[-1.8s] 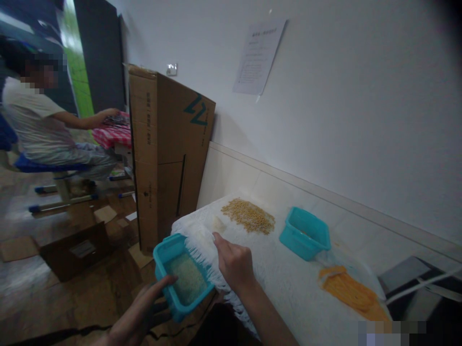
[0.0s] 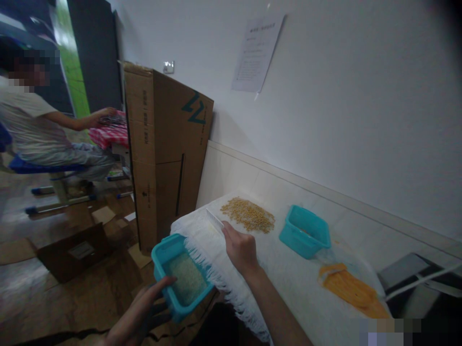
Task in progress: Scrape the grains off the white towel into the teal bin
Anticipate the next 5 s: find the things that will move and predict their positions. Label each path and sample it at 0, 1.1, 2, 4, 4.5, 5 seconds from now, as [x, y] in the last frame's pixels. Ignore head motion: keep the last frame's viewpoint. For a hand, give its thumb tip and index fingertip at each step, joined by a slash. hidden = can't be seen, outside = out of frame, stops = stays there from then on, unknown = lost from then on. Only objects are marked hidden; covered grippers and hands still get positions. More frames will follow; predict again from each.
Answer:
white slotted plastic scraper: [217, 222] [210, 236] [206, 254] [208, 224] [206, 239] [207, 245]
right hand: [226, 230]/[221, 222] [218, 242]/[209, 234] [219, 257]/[208, 245] [217, 233]/[211, 225] [217, 247]/[205, 236] [220, 253]/[209, 242]

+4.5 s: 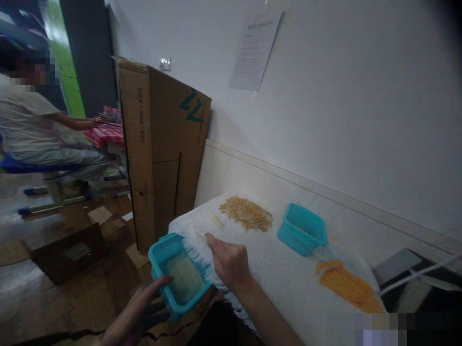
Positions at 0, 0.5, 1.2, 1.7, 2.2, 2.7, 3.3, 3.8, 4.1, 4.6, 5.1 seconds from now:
white slotted plastic scraper: [204, 238] [205, 244] [234, 255] [230, 244] [223, 248] [213, 238] [237, 221] [228, 235] [221, 236] [216, 235] [206, 234]
left hand: [171, 273]/[169, 279] [172, 272]/[171, 280] [172, 272]/[170, 279] [172, 272]/[170, 279] [172, 273]/[171, 279] [170, 271]/[168, 277] [171, 273]/[169, 277] [170, 273]/[168, 276] [171, 273]/[168, 277] [164, 286]/[168, 279] [171, 273]/[169, 278]
right hand: [215, 246]/[203, 235] [218, 252]/[207, 241] [244, 241]/[244, 241] [240, 230]/[239, 231] [232, 230]/[230, 230] [220, 224]/[219, 227] [244, 228]/[240, 222] [238, 246]/[229, 234] [233, 249]/[224, 237] [225, 243]/[218, 233] [218, 243]/[209, 232]

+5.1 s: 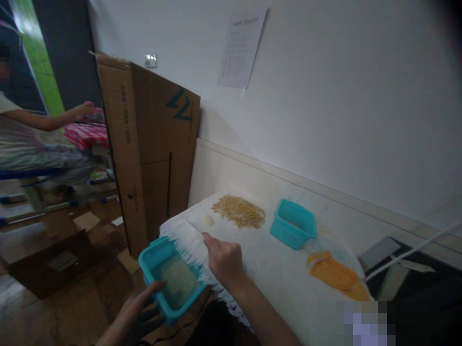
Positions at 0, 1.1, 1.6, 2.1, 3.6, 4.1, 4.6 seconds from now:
white slotted plastic scraper: [198, 235] [232, 242] [234, 254] [229, 254] [211, 243] [222, 217] [217, 228]
right hand: [210, 244]/[201, 233] [242, 231]/[241, 227] [243, 240]/[243, 238] [238, 238]/[238, 238] [223, 226]/[222, 226] [229, 226]/[225, 219] [228, 236]/[220, 228]

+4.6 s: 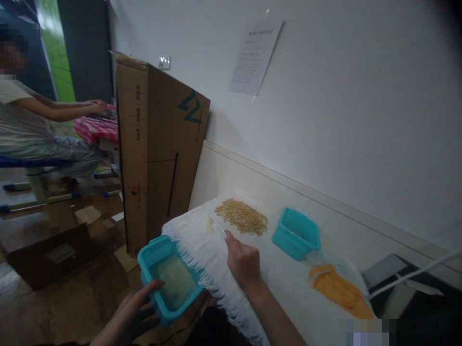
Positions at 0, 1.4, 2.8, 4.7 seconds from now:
white slotted plastic scraper: [221, 231] [205, 228] [198, 263] [225, 245]
right hand: [232, 241]/[224, 231] [216, 234]/[209, 226] [209, 278]/[198, 264] [234, 231]/[234, 232]

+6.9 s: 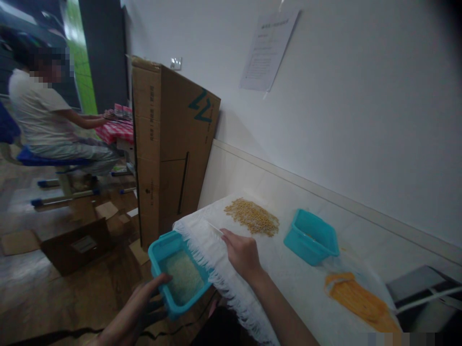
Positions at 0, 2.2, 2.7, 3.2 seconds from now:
white slotted plastic scraper: [217, 232] [248, 252] [228, 276] [236, 254]
right hand: [225, 238]/[217, 233] [258, 241]/[258, 238] [238, 256]/[237, 255] [244, 241]/[244, 240]

